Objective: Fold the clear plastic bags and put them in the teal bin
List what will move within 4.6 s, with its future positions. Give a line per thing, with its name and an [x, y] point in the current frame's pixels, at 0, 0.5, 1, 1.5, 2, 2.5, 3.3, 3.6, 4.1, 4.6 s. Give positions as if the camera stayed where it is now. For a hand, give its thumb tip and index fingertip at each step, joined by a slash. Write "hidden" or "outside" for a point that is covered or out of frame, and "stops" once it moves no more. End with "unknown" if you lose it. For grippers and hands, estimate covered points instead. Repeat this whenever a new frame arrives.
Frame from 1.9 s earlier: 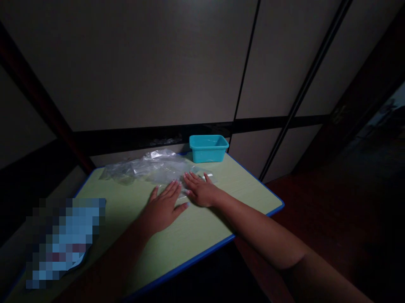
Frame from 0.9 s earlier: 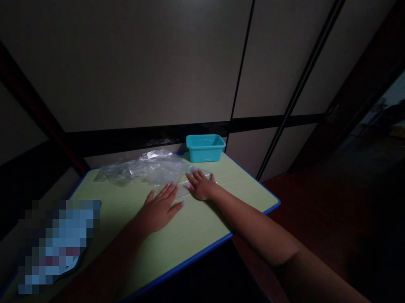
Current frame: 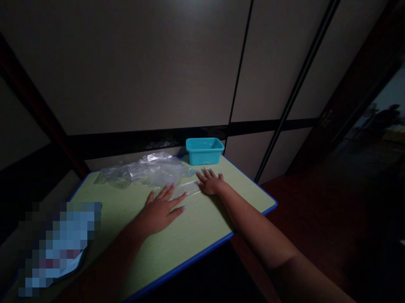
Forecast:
left hand: [182, 208]/[185, 194] [184, 208]/[187, 194] [179, 205]/[176, 190] [181, 204]/[178, 187] [183, 209]/[183, 193] [173, 199]/[163, 187] [168, 198]/[160, 186] [168, 200]/[159, 187] [165, 204]/[153, 191] [183, 214]/[186, 194]

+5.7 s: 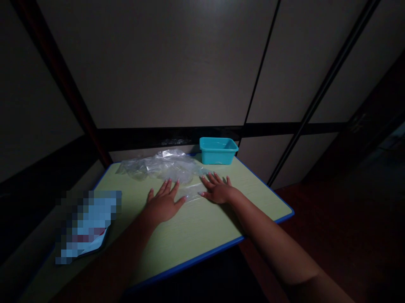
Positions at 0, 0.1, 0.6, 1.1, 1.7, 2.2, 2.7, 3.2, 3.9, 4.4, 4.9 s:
right hand: [199, 193]/[201, 177] [203, 192]/[204, 175] [212, 191]/[212, 173] [210, 182]/[214, 179] [208, 185]/[213, 184] [208, 180]/[214, 184] [209, 179]/[214, 184] [209, 180]/[214, 184] [208, 180]/[214, 186] [209, 179]/[215, 185] [205, 185]/[208, 184]

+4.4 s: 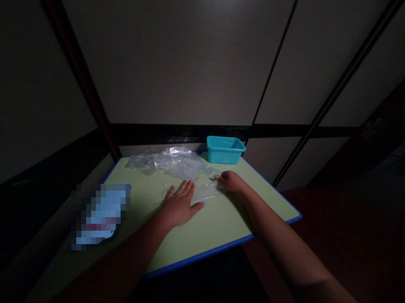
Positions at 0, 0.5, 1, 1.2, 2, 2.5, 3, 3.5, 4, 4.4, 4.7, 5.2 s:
right hand: [216, 177]/[221, 184] [212, 183]/[215, 182] [218, 170]/[220, 177] [216, 179]/[221, 180] [214, 179]/[219, 182] [212, 178]/[216, 179] [211, 179]/[216, 182] [214, 180]/[218, 182] [214, 179]/[217, 181] [214, 177]/[218, 180] [212, 175]/[215, 173] [209, 173]/[212, 170]

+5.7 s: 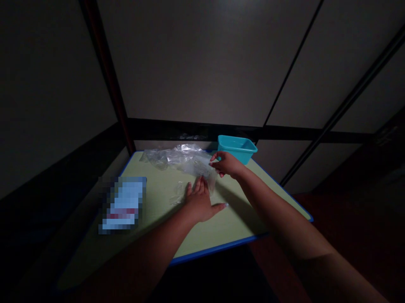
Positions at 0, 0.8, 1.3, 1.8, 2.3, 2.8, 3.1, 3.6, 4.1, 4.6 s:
clear plastic bag: [206, 179] [198, 187] [202, 176] [204, 180] [202, 177] [204, 186] [199, 187] stops
left hand: [227, 205]/[207, 181] [224, 205]/[207, 184] [224, 203]/[208, 185] [223, 203]/[211, 188] [220, 198]/[214, 183] [203, 171]/[200, 182] [201, 171]/[196, 181] [199, 170]/[196, 173] [198, 172]/[195, 178] [196, 171]/[192, 177]
right hand: [210, 164]/[212, 161] [186, 173]/[181, 168] [210, 172]/[208, 166] [209, 184]/[202, 176] [208, 180]/[208, 175] [207, 179]/[210, 176] [204, 184]/[204, 178] [207, 182]/[204, 175] [205, 188]/[205, 182] [204, 186]/[206, 185]

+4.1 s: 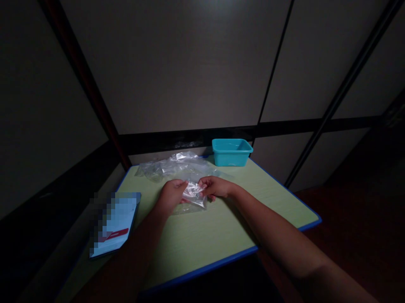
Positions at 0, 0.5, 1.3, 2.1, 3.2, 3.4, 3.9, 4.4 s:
left hand: [191, 181]/[190, 188] [189, 181]/[186, 188] [183, 177]/[181, 186] [186, 187]/[183, 189] [186, 184]/[182, 187] [186, 185]/[183, 190] [184, 186]/[182, 189] [179, 188]/[180, 193]
right hand: [200, 197]/[201, 190] [198, 195]/[202, 194] [200, 193]/[204, 194] [202, 198]/[208, 199] [202, 189]/[205, 191] [203, 189]/[204, 190] [202, 187]/[206, 191] [202, 192]/[198, 188]

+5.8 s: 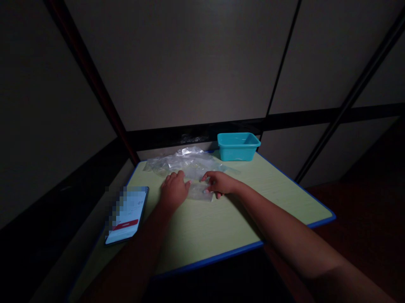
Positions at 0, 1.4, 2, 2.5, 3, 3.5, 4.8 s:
left hand: [190, 182]/[185, 178] [207, 193]/[201, 181] [208, 194]/[203, 184] [212, 197]/[203, 183] [214, 200]/[203, 182] [209, 195]/[202, 183] [206, 192]/[202, 181]
right hand: [206, 192]/[202, 182] [204, 185]/[204, 182] [205, 183]/[202, 179] [202, 183]/[201, 182] [201, 180]/[201, 182] [205, 179]/[204, 178] [212, 219]/[211, 202]

